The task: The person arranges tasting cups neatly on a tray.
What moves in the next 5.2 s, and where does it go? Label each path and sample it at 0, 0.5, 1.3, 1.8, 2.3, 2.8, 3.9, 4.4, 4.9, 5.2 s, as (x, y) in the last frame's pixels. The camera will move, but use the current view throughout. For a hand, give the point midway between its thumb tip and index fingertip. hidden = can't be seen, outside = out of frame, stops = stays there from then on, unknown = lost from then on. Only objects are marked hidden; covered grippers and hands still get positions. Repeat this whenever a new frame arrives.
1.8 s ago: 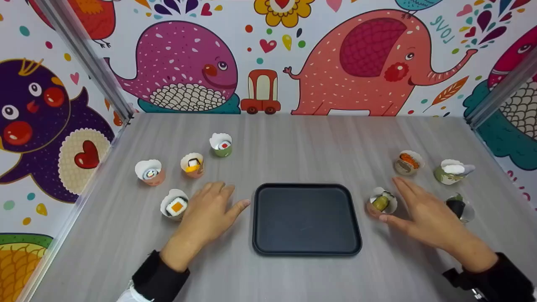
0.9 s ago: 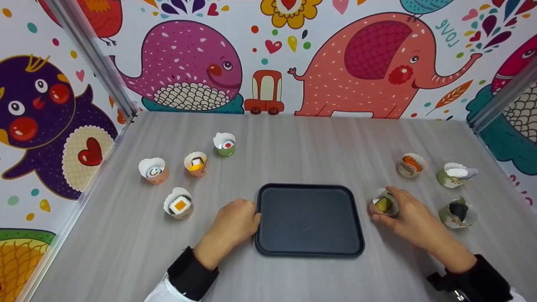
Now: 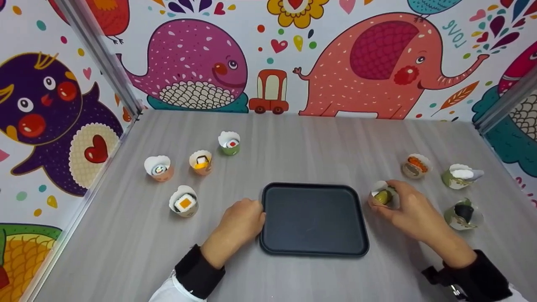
paper cup with olive-yellow sushi: (383, 196) (366, 191) (331, 185) (307, 187) (289, 189) (276, 193) stops
right hand: (380, 199) (364, 195) (328, 188) (304, 190) (286, 192) (273, 196) (287, 186) (328, 180) (373, 184) (401, 187)

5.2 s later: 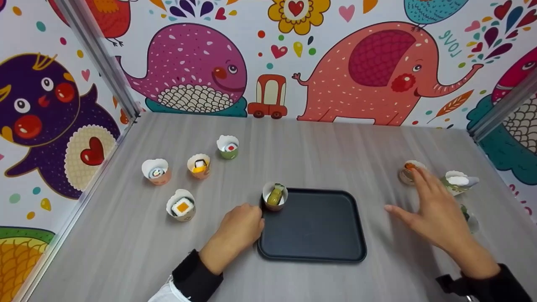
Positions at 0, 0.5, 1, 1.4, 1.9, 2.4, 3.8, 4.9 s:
green paper cup with dark seaweed roll: (468, 219) (468, 219) (458, 220) (456, 220) (452, 216) (436, 204) (351, 183) (300, 196)
right hand: (399, 193) (442, 208) (453, 221) (455, 224) (453, 220) (435, 207) (348, 185) (298, 199)

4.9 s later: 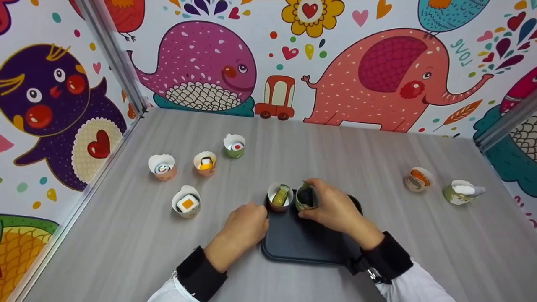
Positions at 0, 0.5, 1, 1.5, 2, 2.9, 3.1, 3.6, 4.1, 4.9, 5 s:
right hand: (303, 201) (301, 204) (302, 199) (331, 190) (381, 194) (460, 185) (467, 186) (465, 189) (459, 193) stops

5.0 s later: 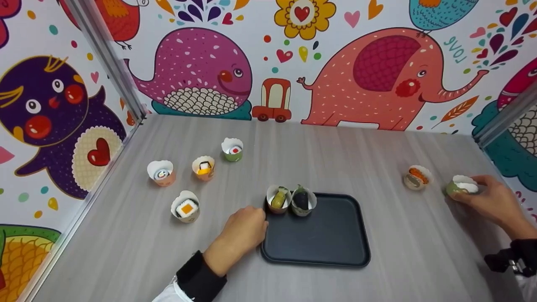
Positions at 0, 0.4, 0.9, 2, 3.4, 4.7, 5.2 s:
green paper cup with white sushi: (462, 188) (462, 181) (446, 175) (374, 182) (330, 203) stops
right hand: (463, 190) (463, 187) (442, 178) (372, 186) (328, 208) (373, 183) (405, 173)

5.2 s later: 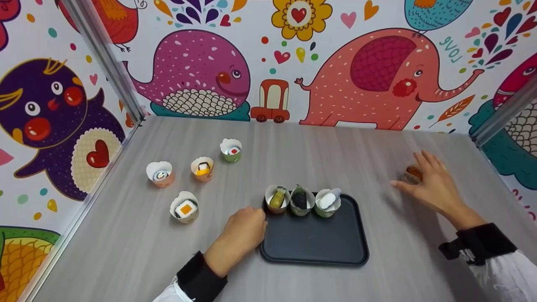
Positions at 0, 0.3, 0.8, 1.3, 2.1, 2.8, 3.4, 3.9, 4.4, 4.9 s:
paper cup with orange roe sushi: (413, 174) (413, 174) (413, 174) (415, 175) (414, 177) (395, 187) (372, 198) (359, 203) (354, 205) (351, 206)
right hand: (402, 172) (410, 172) (413, 175) (411, 180) (411, 182) (391, 192) (368, 204) (355, 209) (348, 212) (345, 212)

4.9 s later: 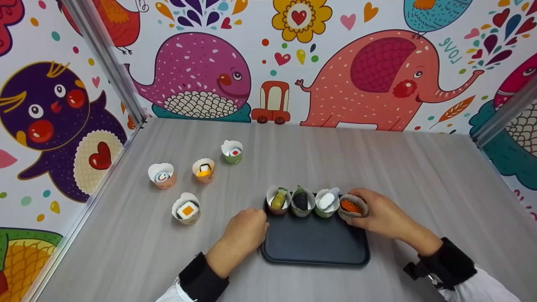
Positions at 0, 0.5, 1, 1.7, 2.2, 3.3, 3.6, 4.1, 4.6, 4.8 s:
paper cup with square orange-centered sushi: (186, 209) (186, 209) (186, 209) (186, 209) (186, 209) (186, 209) (188, 208) (188, 208) (208, 205) (221, 203)
left hand: (264, 230) (264, 230) (264, 231) (263, 230) (251, 215) (190, 208) (189, 214) (191, 213) (211, 209) (225, 208)
right hand: (346, 213) (352, 210) (358, 227) (362, 231) (361, 231) (361, 231) stops

